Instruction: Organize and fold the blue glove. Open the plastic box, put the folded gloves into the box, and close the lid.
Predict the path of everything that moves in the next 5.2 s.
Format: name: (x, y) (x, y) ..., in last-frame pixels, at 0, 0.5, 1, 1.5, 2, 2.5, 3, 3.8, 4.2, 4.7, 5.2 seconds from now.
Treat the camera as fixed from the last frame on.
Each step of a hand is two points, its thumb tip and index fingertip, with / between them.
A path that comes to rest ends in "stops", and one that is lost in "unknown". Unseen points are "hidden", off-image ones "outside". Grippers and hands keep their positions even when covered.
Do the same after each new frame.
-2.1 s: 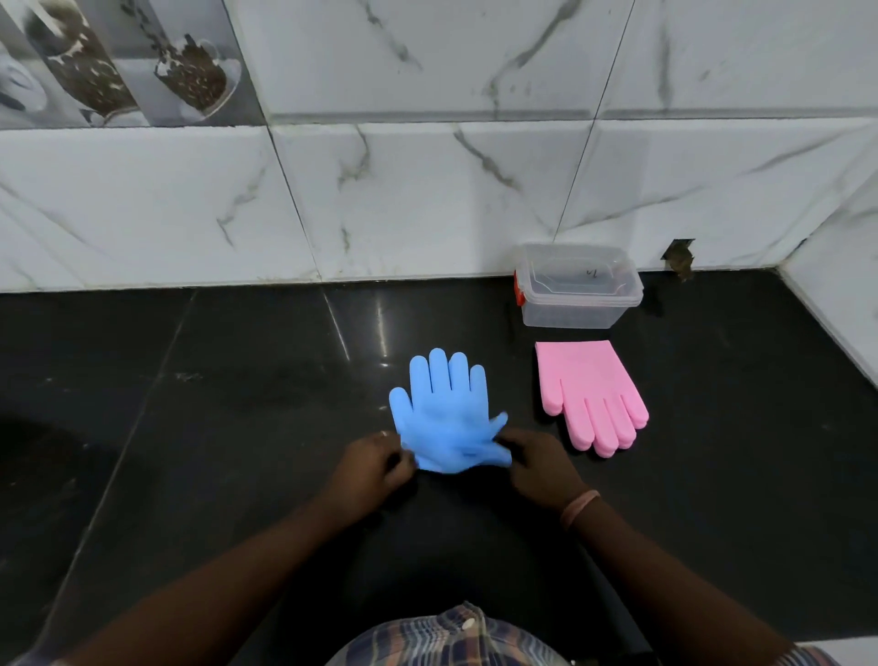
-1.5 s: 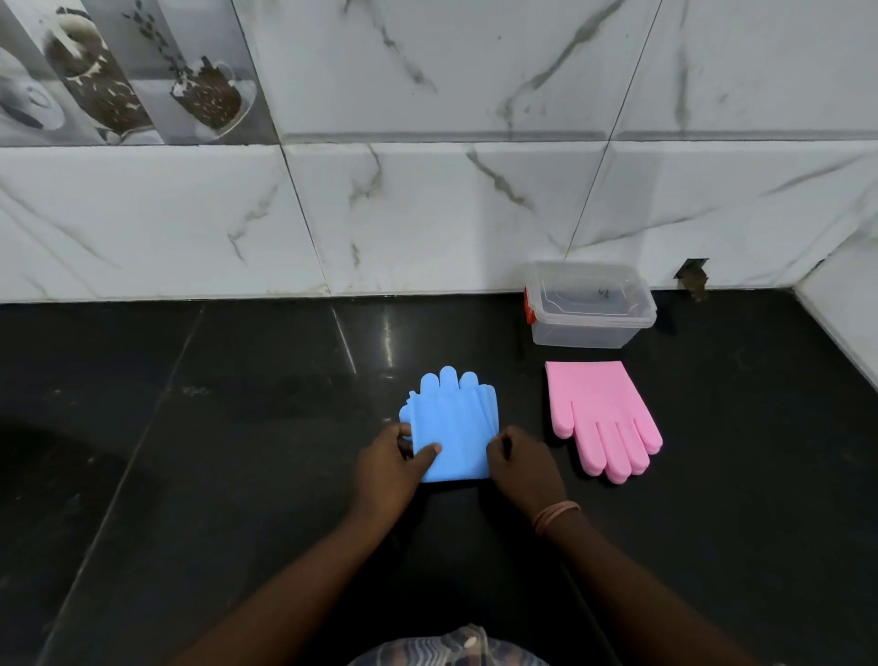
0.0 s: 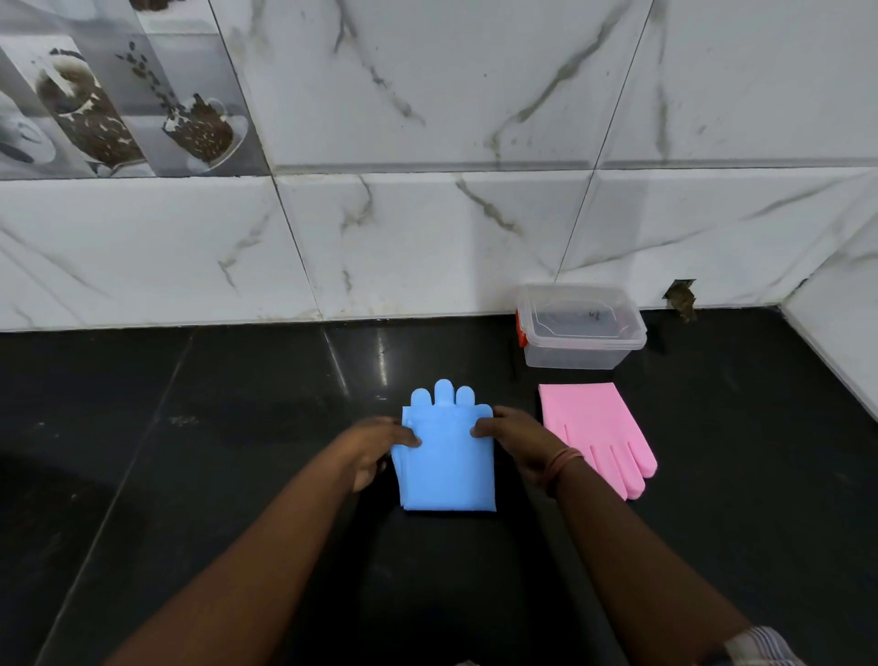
blue rubber gloves: (447, 453) (454, 455) (457, 475) (474, 517) (627, 581) (677, 606) (659, 588) stops
clear plastic box: (579, 341) (579, 341) (579, 341) (579, 341) (579, 341) (579, 341) (579, 341) (569, 344) (465, 390) (433, 492) (430, 492)
clear plastic lid: (582, 314) (582, 314) (582, 314) (582, 314) (582, 314) (582, 314) (582, 314) (569, 321) (465, 374) (433, 479) (425, 479)
left hand: (419, 449)/(423, 436) (429, 464)/(436, 463) (399, 442)/(396, 434) (447, 492)/(457, 497) (598, 552)/(584, 533) (628, 563)/(618, 561) (565, 428)/(570, 440) (518, 310)/(518, 324) (406, 382)/(410, 388) (365, 476)/(369, 493) (345, 476)/(378, 491)
right hand: (474, 434)/(467, 425) (491, 474)/(479, 462) (501, 450)/(515, 463) (505, 506)/(502, 492) (661, 557)/(651, 555) (710, 583)/(707, 583) (626, 435)/(612, 434) (622, 338)/(623, 334) (529, 381)/(535, 366) (499, 489)/(516, 476) (411, 555)/(392, 423)

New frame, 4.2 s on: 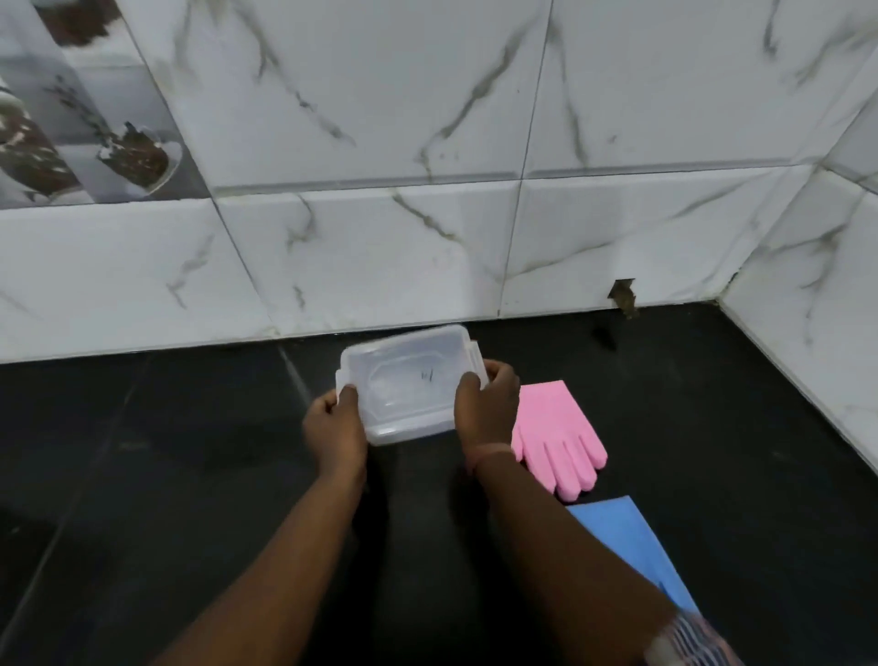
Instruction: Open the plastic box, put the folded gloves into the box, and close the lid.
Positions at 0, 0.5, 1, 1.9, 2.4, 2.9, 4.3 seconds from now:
pink rubber gloves: (557, 437) (557, 437) (557, 437) (557, 437) (557, 437) (557, 437) (405, 487)
clear plastic box: (410, 394) (374, 500) (368, 502) (368, 510) (374, 507) (375, 519) (339, 595)
clear plastic lid: (410, 379) (378, 485) (367, 486) (463, 389) (400, 379) (381, 399) (353, 424)
left hand: (351, 390)/(357, 396) (310, 486)/(317, 502) (290, 486)/(325, 500) (308, 485)/(327, 522) (312, 504)/(313, 492) (315, 516)/(309, 513) (347, 421)/(363, 435)
right hand: (470, 381)/(476, 367) (442, 488)/(461, 474) (357, 561)/(337, 431) (485, 339)/(446, 336) (433, 372)/(422, 381) (424, 408)/(431, 420) (408, 467)/(401, 446)

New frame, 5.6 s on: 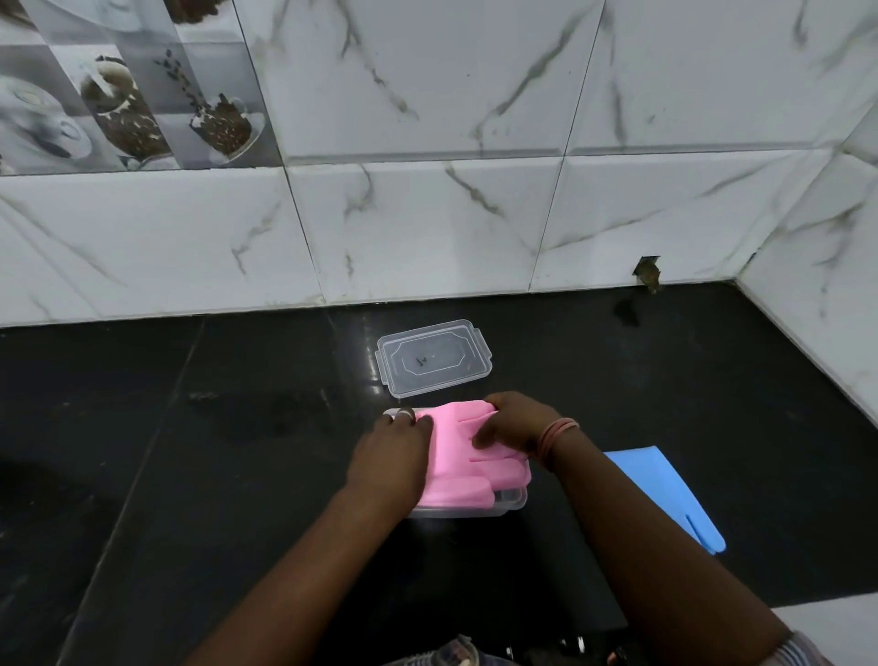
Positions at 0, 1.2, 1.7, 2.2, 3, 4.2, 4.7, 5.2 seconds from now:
blue rubber gloves: (668, 494) (668, 494) (668, 494) (668, 494) (726, 476) (456, 454) (447, 452) (446, 459)
pink rubber gloves: (460, 456) (446, 467) (445, 466) (427, 467) stops
left hand: (409, 455)/(423, 418) (431, 484)/(421, 445) (410, 472)/(407, 447) (551, 415)/(553, 422) (627, 469)/(624, 470) (427, 458)/(409, 450) (430, 467)/(396, 428) (417, 487)/(412, 444)
right hand: (477, 442)/(470, 425) (472, 461)/(466, 451) (464, 476)/(474, 461) (591, 415)/(590, 420) (657, 472)/(641, 448) (477, 446)/(493, 425) (464, 444)/(494, 397) (487, 478)/(472, 446)

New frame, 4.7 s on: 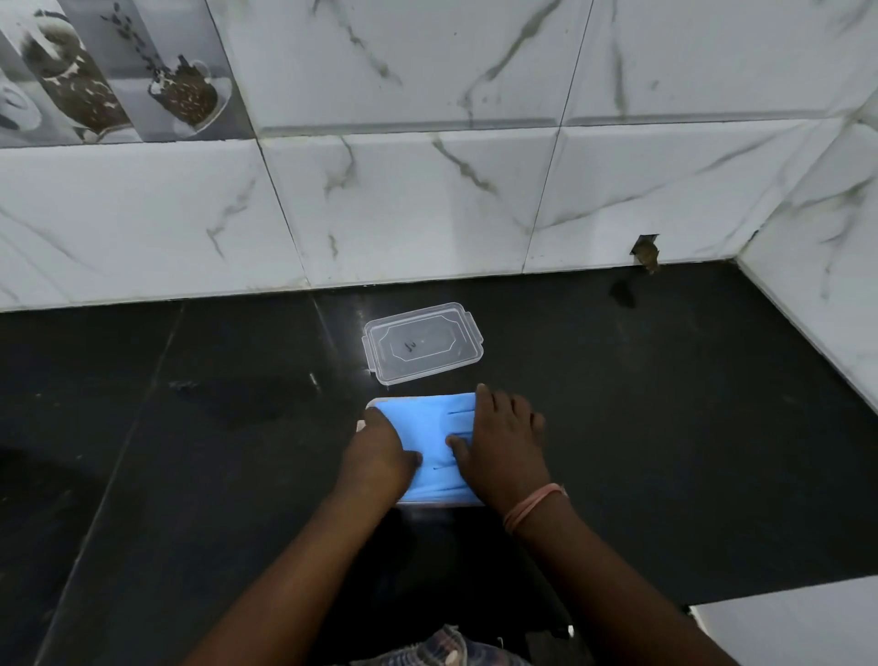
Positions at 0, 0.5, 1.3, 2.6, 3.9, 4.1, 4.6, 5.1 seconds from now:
blue rubber gloves: (434, 446) (433, 452) (437, 451) (435, 465) (436, 454) stops
clear plastic box: (439, 474) (439, 474) (439, 474) (439, 474) (435, 452) stops
clear plastic lid: (423, 343) (423, 343) (423, 343) (425, 352) (436, 444) stops
left hand: (417, 458)/(382, 418) (404, 480)/(399, 435) (415, 480)/(396, 440) (377, 359)/(382, 365) (371, 435)/(364, 394) (369, 432)/(364, 397) (370, 430)/(368, 395) (368, 440)/(372, 438)
right hand: (452, 435)/(484, 386) (476, 469)/(461, 436) (496, 459)/(482, 450) (469, 338)/(483, 349) (503, 443)/(511, 405) (503, 442)/(509, 406) (500, 438)/(508, 403) (506, 446)/(500, 445)

